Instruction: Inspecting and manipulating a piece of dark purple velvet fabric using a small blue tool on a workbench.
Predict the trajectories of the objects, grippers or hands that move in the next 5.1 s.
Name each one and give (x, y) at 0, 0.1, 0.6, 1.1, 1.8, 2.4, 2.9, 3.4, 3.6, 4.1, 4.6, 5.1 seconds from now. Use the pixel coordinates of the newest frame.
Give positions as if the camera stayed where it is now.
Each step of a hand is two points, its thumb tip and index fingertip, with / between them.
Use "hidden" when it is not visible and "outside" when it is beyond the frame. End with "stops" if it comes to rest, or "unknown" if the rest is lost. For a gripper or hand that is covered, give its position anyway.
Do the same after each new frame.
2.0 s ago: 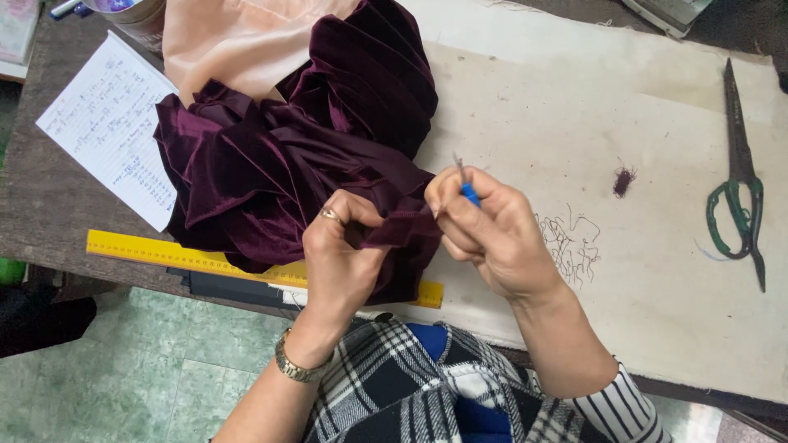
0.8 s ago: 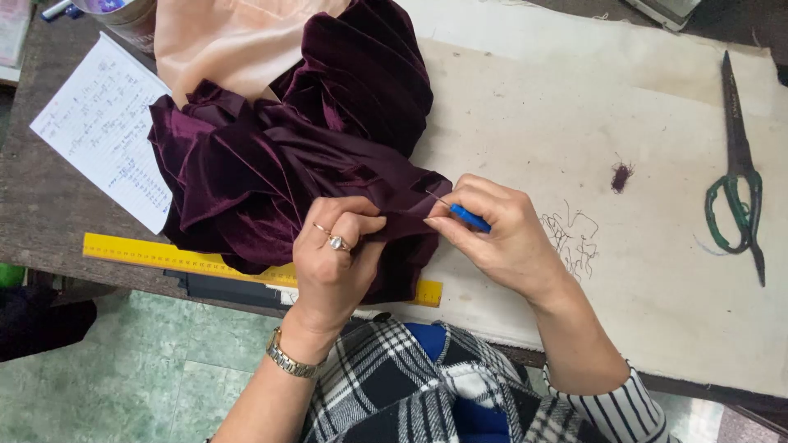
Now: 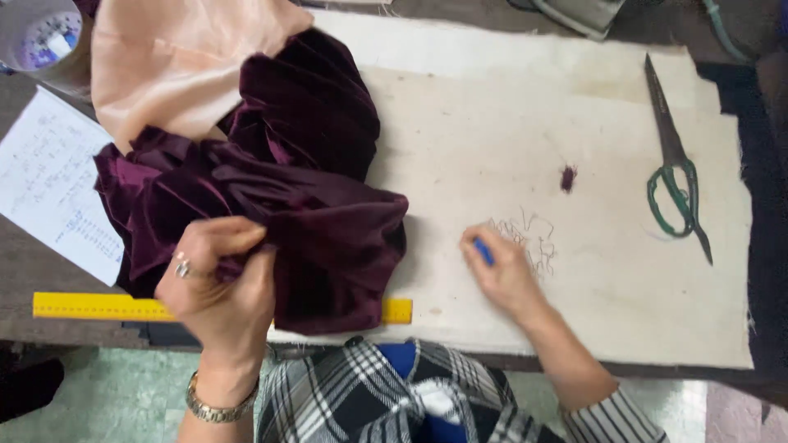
dark purple velvet fabric: (265, 191) (263, 190) (261, 189) (253, 192) (246, 194) (241, 194) (238, 196) (242, 194) stops
blue seam ripper: (483, 250) (508, 237) (483, 292) (397, 282) (435, 293) (452, 285) (412, 274) (398, 277) (441, 230) (485, 296) (396, 257) (420, 265)
left hand: (265, 232)/(268, 239) (286, 236)/(290, 243) (320, 261)/(327, 259) (332, 270)/(340, 247) (339, 256)/(344, 301) (344, 261)/(335, 312) (351, 266)/(324, 308) (351, 264)/(362, 283) (302, 254)/(319, 263) (302, 258)/(305, 252) (316, 273)/(315, 247) (307, 267)/(313, 294)
right hand: (464, 249)/(460, 248) (485, 229)/(487, 229) (475, 285)/(478, 264) (362, 281)/(368, 238) (401, 281)/(370, 257) (412, 265)/(391, 247) (370, 280)/(365, 268) (371, 273)/(358, 274) (442, 242)/(430, 227) (483, 288)/(476, 274) (371, 263)/(359, 227) (388, 273)/(377, 254)

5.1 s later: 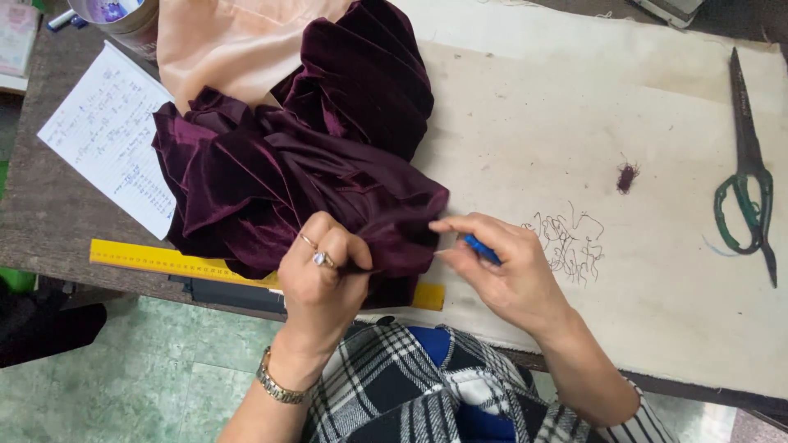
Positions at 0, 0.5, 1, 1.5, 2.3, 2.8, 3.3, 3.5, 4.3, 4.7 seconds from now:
dark purple velvet fabric: (305, 160) (305, 161) (302, 161) (302, 162) (303, 160) (306, 157) (313, 153) (314, 153) (320, 151) (325, 148)
blue seam ripper: (478, 247) (446, 281) (461, 263) (519, 221) (465, 253) (475, 241) (521, 235) (537, 218) (559, 214) (642, 221)
left hand: (358, 238)/(364, 265) (353, 255)/(367, 275) (356, 255)/(369, 282) (372, 246)/(362, 275) (376, 250)/(363, 273) (367, 264)/(359, 269) (402, 276)/(402, 281) (413, 264)/(414, 279) (376, 220)/(370, 205) (389, 227)/(387, 212)
right hand: (443, 252)/(433, 232) (411, 274)/(397, 234) (423, 255)/(417, 234) (480, 208)/(481, 213) (427, 242)/(423, 246) (462, 241)/(459, 237) (498, 229)/(499, 235) (512, 215)/(510, 222) (550, 212)/(550, 214) (623, 206)/(619, 214)

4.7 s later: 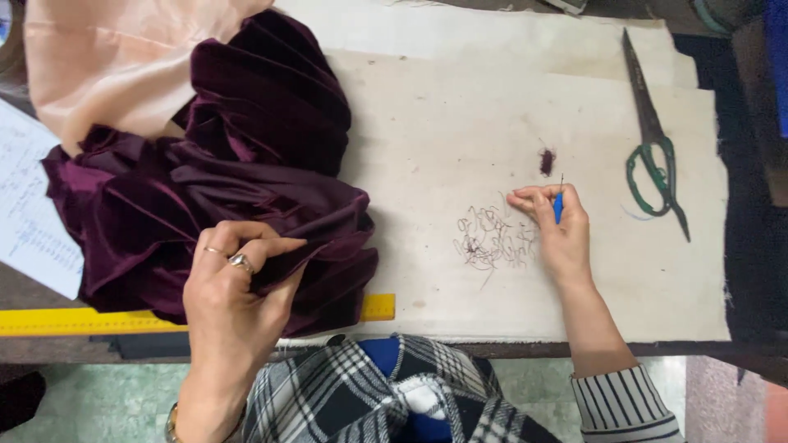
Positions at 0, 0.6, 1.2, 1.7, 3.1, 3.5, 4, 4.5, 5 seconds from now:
dark purple velvet fabric: (217, 182) (237, 173) (220, 181) (213, 193) (207, 194) (206, 194) (205, 194) (208, 188) (223, 177)
blue seam ripper: (559, 204) (581, 222) (604, 241) (389, 290) (405, 284) (402, 257) (399, 255) (518, 217) (542, 285)
left hand: (306, 253)/(299, 239) (301, 255)/(303, 235) (302, 273)/(294, 241) (297, 266)/(315, 264) (312, 267)/(315, 244) (314, 265)/(319, 240) (308, 266)/(315, 239) (212, 265)/(232, 250) (253, 255)/(276, 239)
right hand: (541, 193)/(539, 201) (544, 252)/(551, 220) (579, 231)/(567, 238) (357, 272)/(329, 256) (372, 266)/(349, 242) (357, 269)/(352, 236) (360, 261)/(360, 261) (495, 206)/(498, 205) (539, 288)/(540, 251)

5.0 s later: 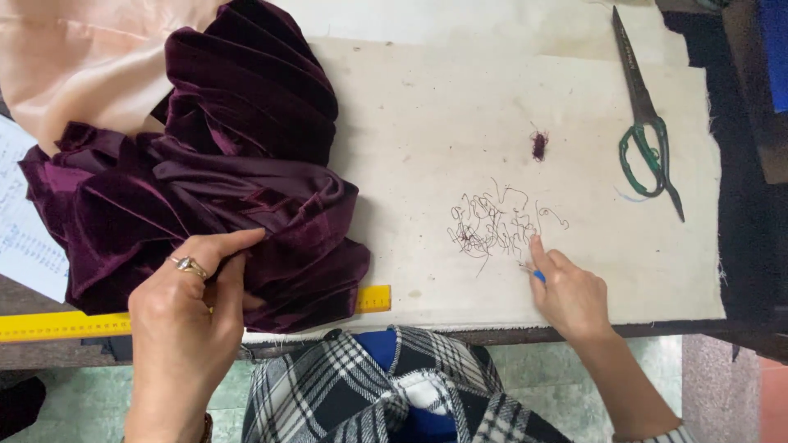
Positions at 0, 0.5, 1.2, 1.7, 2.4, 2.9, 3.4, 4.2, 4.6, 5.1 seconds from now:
dark purple velvet fabric: (199, 175) (194, 185) (187, 187) (171, 190) (169, 189) (178, 189) (176, 190) (177, 190) (200, 179) (203, 179)
blue seam ripper: (537, 273) (413, 239) (395, 258) (357, 284) (351, 279) (396, 256) (415, 205) (398, 238) (414, 234) (488, 207)
left hand: (237, 255)/(260, 237) (284, 281)/(260, 235) (265, 266)/(283, 292) (264, 267)/(286, 303) (276, 260)/(288, 298) (274, 262)/(287, 297) (277, 265)/(280, 302) (290, 273)/(291, 302) (286, 306)/(303, 312) (292, 295)/(306, 310)
right hand: (534, 276)/(534, 239) (378, 249)/(369, 226) (351, 242)/(319, 226) (315, 279)/(282, 252) (318, 274)/(281, 255) (353, 237)/(331, 215) (374, 195)/(368, 196) (354, 250)/(356, 251) (399, 234)/(402, 237) (469, 206)/(466, 200)

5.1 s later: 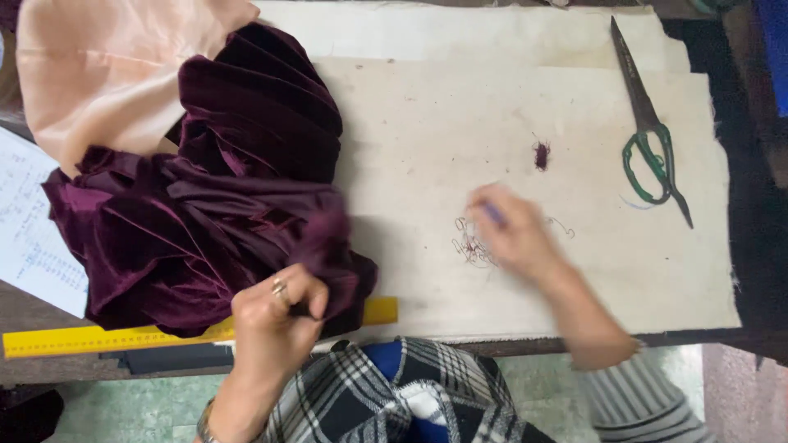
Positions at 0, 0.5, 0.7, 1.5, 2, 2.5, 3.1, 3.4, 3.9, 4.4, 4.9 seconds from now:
blue seam ripper: (492, 213) (552, 263) (552, 285) (550, 252) (548, 229) (534, 226) (492, 257) (510, 223) (507, 217) (566, 233) (554, 233)
bunch of loose dark threads: (483, 241) (483, 241) (483, 241) (501, 225) (505, 225) (499, 223) (514, 220) (495, 212) (503, 204) (541, 222) (538, 218)
left hand: (301, 303)/(314, 318) (285, 293)/(304, 268) (287, 280)/(318, 231) (290, 293)/(317, 254) (294, 304)/(324, 260) (283, 302)/(304, 261) (305, 269)/(318, 255) stops
right hand: (473, 213)/(471, 206) (533, 250)/(533, 243) (538, 277)/(533, 255) (547, 236)/(533, 217) (545, 232)/(540, 217) (524, 224)/(526, 220) (486, 260)/(486, 249) (501, 225)/(499, 211) (490, 216)/(505, 198) (541, 229)/(563, 218) (545, 235)/(546, 224)

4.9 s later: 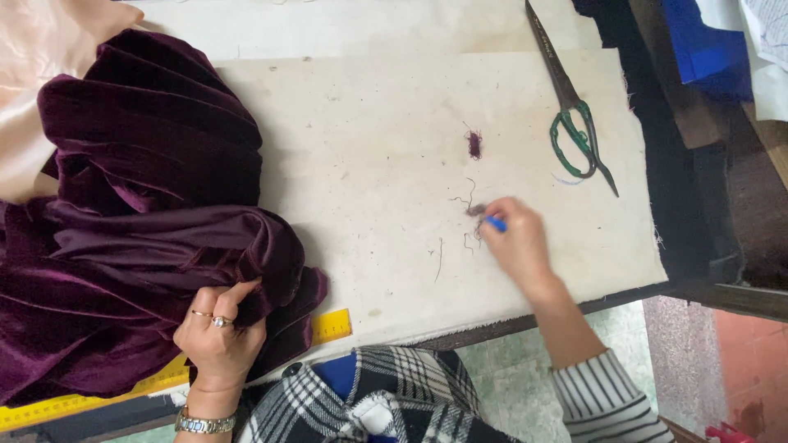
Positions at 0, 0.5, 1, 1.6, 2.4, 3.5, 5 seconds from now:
dark purple velvet fabric: (128, 224) (123, 223) (125, 225) (125, 224) (124, 227) (66, 261) (32, 297)
blue seam ripper: (494, 223) (496, 216) (469, 255) (494, 245) (469, 194) (346, 302) (321, 325)
bunch of loose dark threads: (475, 212) (478, 204) (454, 236) (479, 225) (475, 151) (462, 164) (462, 164)
left hand: (244, 293)/(254, 283) (247, 294)/(253, 284) (245, 292)/(254, 284) (247, 294)/(253, 284) (244, 298)/(254, 286) (169, 373)/(178, 324) (217, 348)/(231, 386)
right hand: (486, 225)/(486, 215) (487, 218)/(487, 210) (457, 253)/(460, 246) (488, 247)/(488, 233) (469, 195)/(472, 164) (287, 320)/(287, 275) (273, 327)/(237, 311)

